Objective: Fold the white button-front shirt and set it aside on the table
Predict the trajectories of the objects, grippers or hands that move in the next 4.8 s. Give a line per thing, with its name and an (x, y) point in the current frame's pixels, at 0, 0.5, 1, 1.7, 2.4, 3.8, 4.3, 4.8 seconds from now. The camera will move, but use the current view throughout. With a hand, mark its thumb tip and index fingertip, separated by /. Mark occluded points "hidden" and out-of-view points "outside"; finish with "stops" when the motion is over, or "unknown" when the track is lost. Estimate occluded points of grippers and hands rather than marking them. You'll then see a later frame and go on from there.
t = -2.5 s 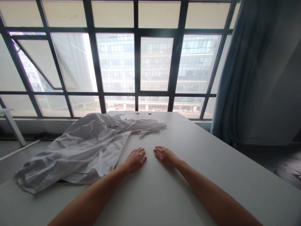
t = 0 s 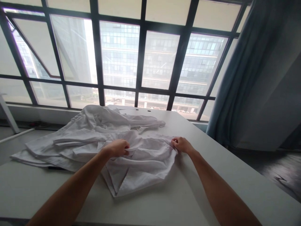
white button-front shirt: (140, 160) (145, 170) (146, 168) (146, 169) (144, 172) (145, 179) stops
left hand: (128, 155)/(127, 153) (133, 146)/(133, 138) (128, 137)/(129, 136) (124, 141)/(129, 139) (133, 148)/(132, 139) (142, 151)/(143, 146) (140, 151)/(139, 149) (137, 141)/(135, 142)
right hand: (172, 142)/(171, 144) (172, 145)/(176, 146) (188, 136)/(190, 136) (165, 140)/(167, 141) (162, 144)/(162, 143) (148, 152)/(153, 152) (149, 151)/(153, 150) (153, 149)/(153, 150)

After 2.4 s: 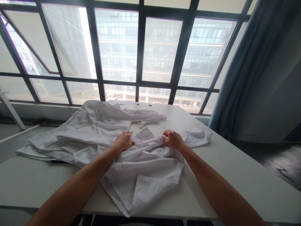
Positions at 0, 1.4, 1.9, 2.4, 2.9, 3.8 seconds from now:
white button-front shirt: (145, 164) (146, 172) stops
left hand: (133, 142)/(133, 133) (142, 145)/(144, 140) (140, 145)/(139, 143) (137, 135)/(136, 136) (135, 134)/(136, 135) (143, 140)/(142, 142)
right hand: (163, 137)/(163, 137) (149, 146)/(153, 145) (150, 145)/(154, 144) (153, 142)/(154, 144) (143, 147)/(148, 146) (146, 144)/(145, 144)

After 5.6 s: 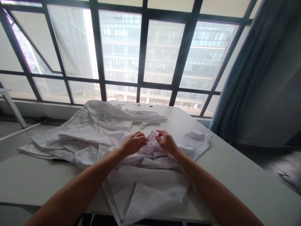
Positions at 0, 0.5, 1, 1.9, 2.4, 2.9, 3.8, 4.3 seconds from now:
left hand: (147, 142)/(149, 143) (144, 138)/(146, 139) (136, 136)/(139, 138) (147, 143)/(145, 143) (146, 134)/(145, 132) (149, 144)/(149, 145) (150, 150)/(152, 150) (150, 149)/(152, 148)
right hand: (157, 137)/(155, 133) (155, 136)/(159, 140) (159, 138)/(157, 135) (158, 143)/(156, 141) (157, 144)/(156, 143) (156, 139)/(156, 132) (162, 130)/(165, 131) (162, 140)/(158, 141)

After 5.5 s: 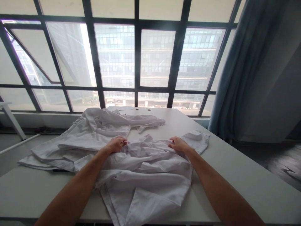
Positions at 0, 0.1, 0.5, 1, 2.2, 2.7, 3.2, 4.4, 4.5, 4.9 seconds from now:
white button-front shirt: (146, 173) (146, 173) (145, 163) (143, 141) (147, 143) (148, 150) (148, 158) (149, 161) stops
left hand: (126, 142)/(127, 143) (125, 144)/(126, 145) (117, 128)/(116, 130) (118, 103)/(116, 102) (132, 160)/(134, 162) (133, 168)/(136, 170) (129, 189)/(128, 189) unknown
right hand: (169, 146)/(169, 142) (171, 145)/(171, 143) (178, 133)/(178, 132) (170, 107)/(174, 103) (180, 152)/(180, 147) (183, 155)/(188, 154) (186, 170)/(188, 164) unknown

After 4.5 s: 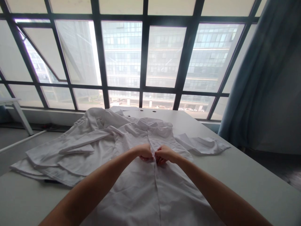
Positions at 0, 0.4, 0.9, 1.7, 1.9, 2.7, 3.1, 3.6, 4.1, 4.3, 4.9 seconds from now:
white button-front shirt: (154, 175) (155, 176) (155, 177) (154, 178) (154, 178) (154, 178) (154, 178) (154, 172) (153, 169) stops
left hand: (152, 161)/(150, 160) (152, 161)/(150, 161) (156, 157)/(149, 159) (155, 155)/(150, 159) (154, 155)/(150, 158) (157, 153)/(151, 160) (153, 154)/(151, 158) (147, 145)/(148, 145) (150, 146)/(150, 147) (151, 144)/(150, 147) (151, 142)/(149, 147)
right hand: (155, 157)/(155, 160) (156, 157)/(155, 160) (155, 155)/(155, 158) (155, 156)/(153, 157) (153, 155)/(154, 157) (153, 155)/(154, 158) (154, 155)/(156, 158) (151, 145)/(155, 148) (150, 144)/(153, 146) stops

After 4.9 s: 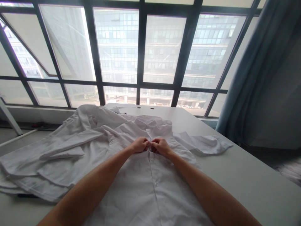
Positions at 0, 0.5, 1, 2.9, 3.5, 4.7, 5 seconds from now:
white button-front shirt: (152, 173) (152, 173) (151, 173) (151, 163) (150, 175) (152, 181) (151, 184)
right hand: (150, 143)/(150, 145) (150, 142)/(151, 145) (151, 144)/(151, 144) (200, 138)/(203, 140) (169, 162)/(166, 157) (172, 148)/(169, 144) (176, 145)/(171, 150)

